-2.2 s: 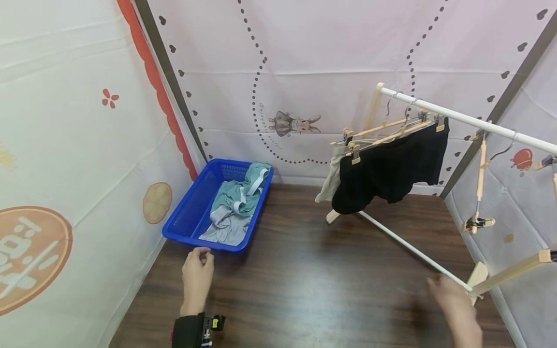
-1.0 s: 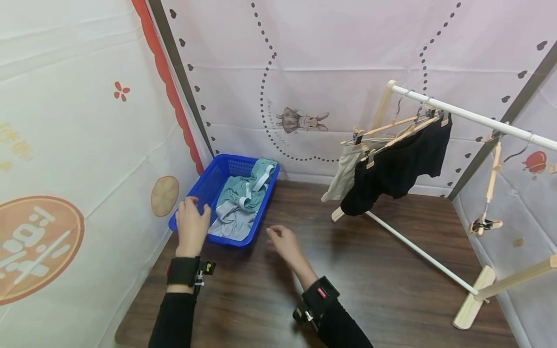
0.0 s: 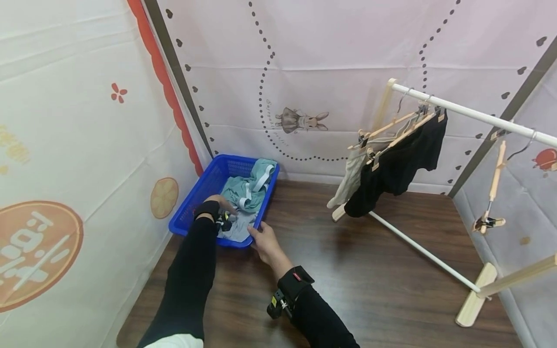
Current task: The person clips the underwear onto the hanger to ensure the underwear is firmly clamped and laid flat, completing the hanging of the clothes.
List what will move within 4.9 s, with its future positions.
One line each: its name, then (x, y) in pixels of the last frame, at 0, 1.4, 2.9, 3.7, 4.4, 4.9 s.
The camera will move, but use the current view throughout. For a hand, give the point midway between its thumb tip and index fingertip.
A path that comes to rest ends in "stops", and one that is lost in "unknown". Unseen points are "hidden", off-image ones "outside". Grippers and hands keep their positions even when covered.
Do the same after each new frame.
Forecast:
light gray boxer briefs: (238, 225) (236, 214) (264, 203) (314, 259) (312, 262) (337, 261)
left hand: (221, 209) (215, 199) (246, 179) (295, 229) (292, 257) (284, 241)
right hand: (241, 223) (240, 224) (301, 246) (326, 255) (316, 254) (360, 233)

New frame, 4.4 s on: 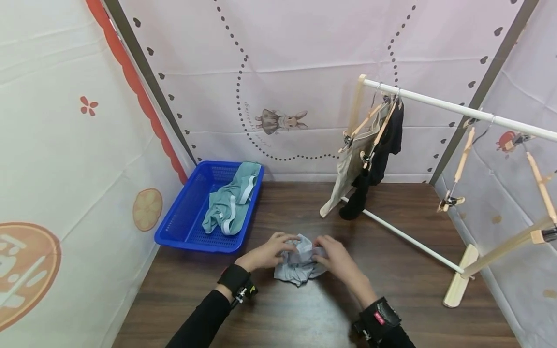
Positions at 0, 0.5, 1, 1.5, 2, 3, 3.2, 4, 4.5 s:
light gray boxer briefs: (299, 261) (321, 258) (311, 249) (307, 249) (316, 277) (316, 266) (315, 272) stops
left hand: (281, 258) (270, 242) (246, 212) (227, 219) (257, 220) (271, 242) (273, 244) (344, 234) (413, 204)
right hand: (303, 253) (343, 229) (358, 241) (371, 242) (350, 230) (358, 236) (398, 235) (506, 238) (505, 240)

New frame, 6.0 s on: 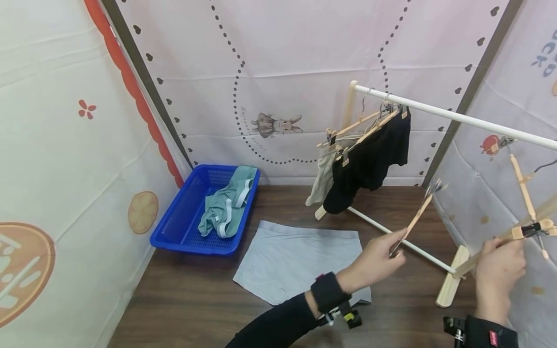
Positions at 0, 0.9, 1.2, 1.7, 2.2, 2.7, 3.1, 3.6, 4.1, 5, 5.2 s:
light gray boxer briefs: (302, 263) (302, 263) (302, 263) (302, 263) (302, 263) (302, 263) (302, 263) (302, 263) (302, 263) (296, 253) (293, 251)
wooden clip hanger: (416, 218) (280, 217) (286, 211) (307, 210) (310, 207) (314, 213) (322, 218) (323, 219) (323, 219) (320, 216) (318, 215)
left hand: (392, 239) (273, 235) (290, 223) (325, 217) (326, 219) (333, 228) (342, 235) (297, 226) (253, 227) (253, 222) (255, 222)
right hand: (489, 241) (488, 241) (490, 240) (489, 238) (488, 236) (488, 237) (488, 238) (442, 267) (355, 239) (339, 219) (317, 213)

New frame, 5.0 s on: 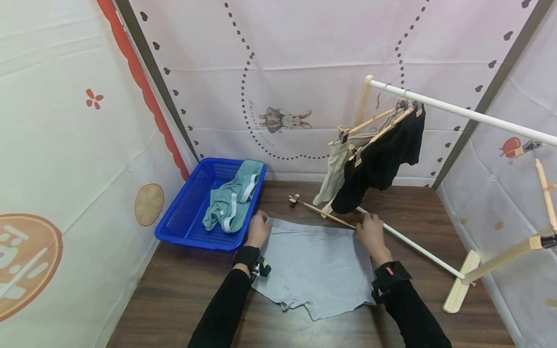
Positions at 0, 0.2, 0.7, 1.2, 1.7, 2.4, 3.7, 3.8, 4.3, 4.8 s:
light gray boxer briefs: (313, 266) (312, 266) (302, 266) (300, 266) (304, 267) (311, 268) stops
wooden clip hanger: (327, 215) (325, 214) (326, 214) (322, 217) (319, 212) (318, 217) (312, 221) stops
left hand: (259, 219) (261, 219) (271, 227) (273, 229) (270, 223) (270, 222) (264, 217) (263, 217) (260, 218) (256, 213)
right hand: (346, 219) (324, 212) (290, 200) (277, 201) (271, 204) (276, 214) (274, 219) (273, 219) (297, 208) unknown

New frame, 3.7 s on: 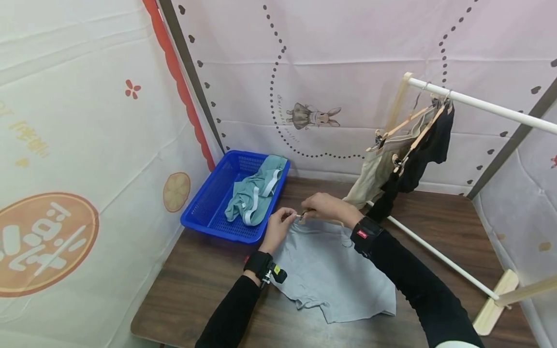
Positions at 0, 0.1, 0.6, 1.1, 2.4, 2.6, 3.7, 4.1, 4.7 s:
left hand: (284, 213) (284, 214) (281, 215) (277, 209) (314, 203) (317, 213) (354, 234) stops
right hand: (295, 216) (294, 217) (319, 207) unknown

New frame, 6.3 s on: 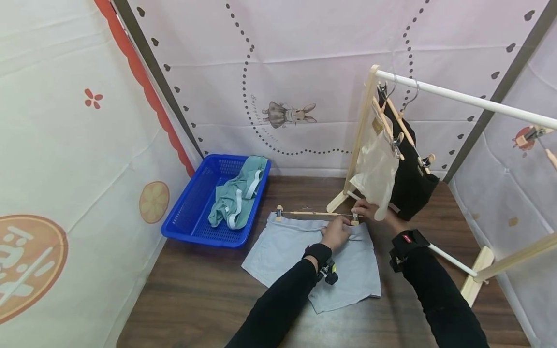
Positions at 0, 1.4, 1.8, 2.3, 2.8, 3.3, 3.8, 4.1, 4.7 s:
left hand: (338, 226) (332, 221) (330, 220) (308, 217) (304, 217) (303, 215) (294, 211) (292, 214) (296, 218)
right hand: (341, 210) (334, 211) (334, 214) (336, 216) (332, 215) (335, 213) (334, 212) (334, 218) (429, 249)

